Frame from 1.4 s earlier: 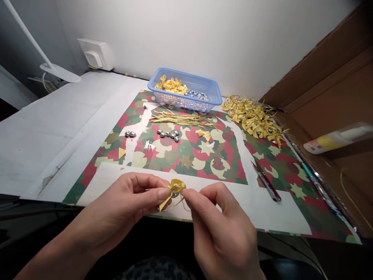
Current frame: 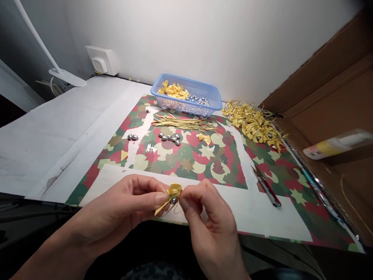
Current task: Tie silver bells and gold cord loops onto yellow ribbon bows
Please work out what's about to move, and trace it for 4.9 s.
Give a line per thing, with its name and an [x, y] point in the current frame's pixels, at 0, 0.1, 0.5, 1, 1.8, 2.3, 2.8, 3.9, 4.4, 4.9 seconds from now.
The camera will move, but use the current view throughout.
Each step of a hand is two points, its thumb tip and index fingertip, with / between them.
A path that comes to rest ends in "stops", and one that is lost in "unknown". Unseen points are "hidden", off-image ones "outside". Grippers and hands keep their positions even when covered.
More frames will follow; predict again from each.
yellow ribbon bow with silver bell and gold loop: [173, 196] [173, 196] [172, 194] [173, 195] [172, 201] [172, 191] [166, 188] [166, 179] [165, 174] [162, 172]
left hand: [173, 195]/[168, 204] [174, 195]/[168, 204] [173, 194]/[166, 203] [173, 196]/[166, 205] [174, 201]/[168, 209] [175, 192]/[173, 203] [161, 188]/[163, 196] [161, 179]/[163, 183] [157, 178]/[161, 179] [158, 176]/[158, 180]
right hand: [186, 195]/[179, 207] [187, 194]/[177, 205] [185, 193]/[179, 206] [185, 193]/[176, 203] [181, 193]/[174, 205] [181, 204]/[171, 196] [190, 192]/[179, 186] [149, 230]/[130, 261] unknown

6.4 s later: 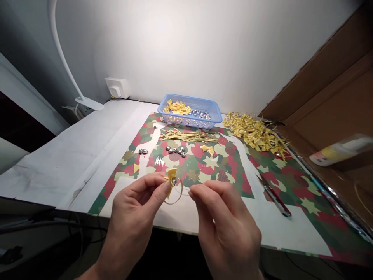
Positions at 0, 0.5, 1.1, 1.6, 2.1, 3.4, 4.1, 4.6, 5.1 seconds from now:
yellow ribbon bow with silver bell and gold loop: [172, 180] [175, 178] [181, 201] [186, 200] [186, 202] [186, 199] stops
left hand: [170, 180]/[168, 181] [173, 180]/[172, 182] [181, 197]/[180, 205] [180, 205]/[187, 204] [181, 202]/[187, 200] [182, 195]/[181, 199] [183, 192]/[181, 197] stops

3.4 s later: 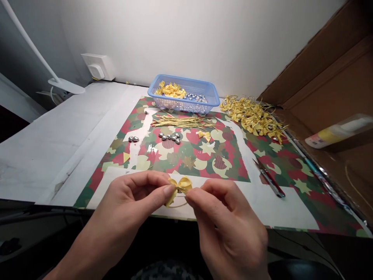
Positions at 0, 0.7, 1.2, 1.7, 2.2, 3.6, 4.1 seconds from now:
left hand: [175, 183]/[174, 188] [176, 180]/[174, 186] [176, 178]/[176, 185] [178, 179]/[177, 185] [180, 180]/[179, 190] [181, 182]/[176, 195] [185, 186]/[178, 197]
right hand: [202, 198]/[184, 195] [197, 201]/[182, 191] [192, 201]/[181, 199] [192, 198]/[181, 202] [192, 194]/[180, 194] [189, 186]/[179, 193] [187, 188]/[179, 194]

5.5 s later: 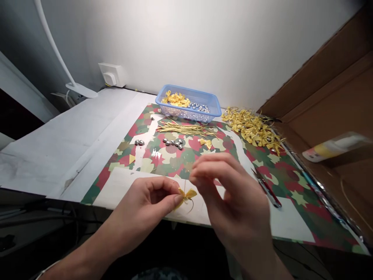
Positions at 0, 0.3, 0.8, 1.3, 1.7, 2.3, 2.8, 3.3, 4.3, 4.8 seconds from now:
yellow ribbon bow with silver bell and gold loop: [185, 198] [189, 199] [185, 193] [188, 194] [184, 193] [185, 189] [187, 191] [185, 193] [184, 194] [183, 188]
left hand: [186, 193]/[184, 202] [188, 196]/[186, 203] [183, 191]/[184, 198] [181, 196]/[190, 192] [178, 187]/[183, 190] [181, 198]/[192, 209] [190, 196]/[194, 211] [187, 193]/[184, 209] [188, 197]/[187, 207] [187, 192]/[183, 201]
right hand: [194, 175]/[189, 183] [200, 135]/[204, 146] [188, 192]/[194, 207] [191, 193]/[191, 214] [226, 175]/[230, 155] unknown

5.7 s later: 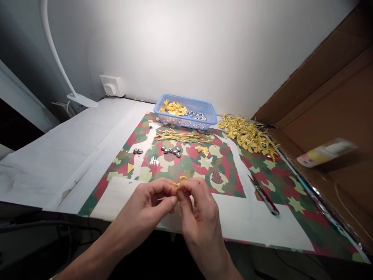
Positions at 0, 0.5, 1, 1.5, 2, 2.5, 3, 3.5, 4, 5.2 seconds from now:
yellow ribbon bow with silver bell and gold loop: [178, 185] [180, 195] [179, 192] [180, 195] [181, 196] [179, 192] [176, 201] [179, 205] [179, 206] [175, 207]
left hand: [182, 195]/[181, 205] [180, 203]/[177, 209] [179, 201]/[176, 207] [178, 202]/[179, 213] [179, 206]/[179, 216] [180, 201]/[179, 211] [173, 205]/[172, 216] [174, 202]/[172, 207] [175, 201]/[172, 209] [171, 190]/[169, 207]
right hand: [185, 190]/[177, 194] [200, 172]/[198, 180] [194, 198]/[185, 197] [181, 200]/[180, 211] [184, 196]/[184, 211] [184, 197]/[184, 212] [184, 194]/[182, 206] [190, 196]/[181, 204] [198, 198]/[186, 194] [197, 207]/[186, 203]

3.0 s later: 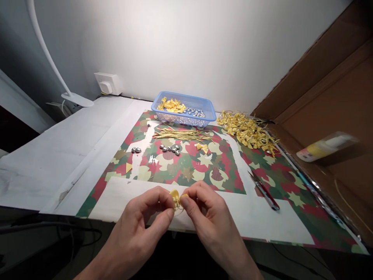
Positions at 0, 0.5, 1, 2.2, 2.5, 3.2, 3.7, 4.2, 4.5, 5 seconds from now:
yellow ribbon bow with silver bell and gold loop: [176, 200] [179, 204] [179, 205] [175, 205] [175, 203] [174, 203] [173, 196] [171, 193] [168, 192] [179, 208]
left hand: [174, 204]/[172, 215] [175, 200]/[173, 206] [175, 200]/[173, 208] [171, 189]/[169, 205] [169, 190]/[169, 204] [172, 190]/[169, 207] [177, 194]/[173, 191] [170, 190]/[169, 190] [166, 188]/[166, 187] [175, 200]/[178, 201]
right hand: [184, 193]/[183, 204] [190, 194]/[181, 202] [198, 196]/[187, 192] [198, 206]/[186, 202] [199, 204]/[188, 199] [178, 199]/[178, 208] [180, 197]/[180, 208] [191, 188]/[177, 192] [205, 195]/[189, 196] [185, 202]/[184, 216]

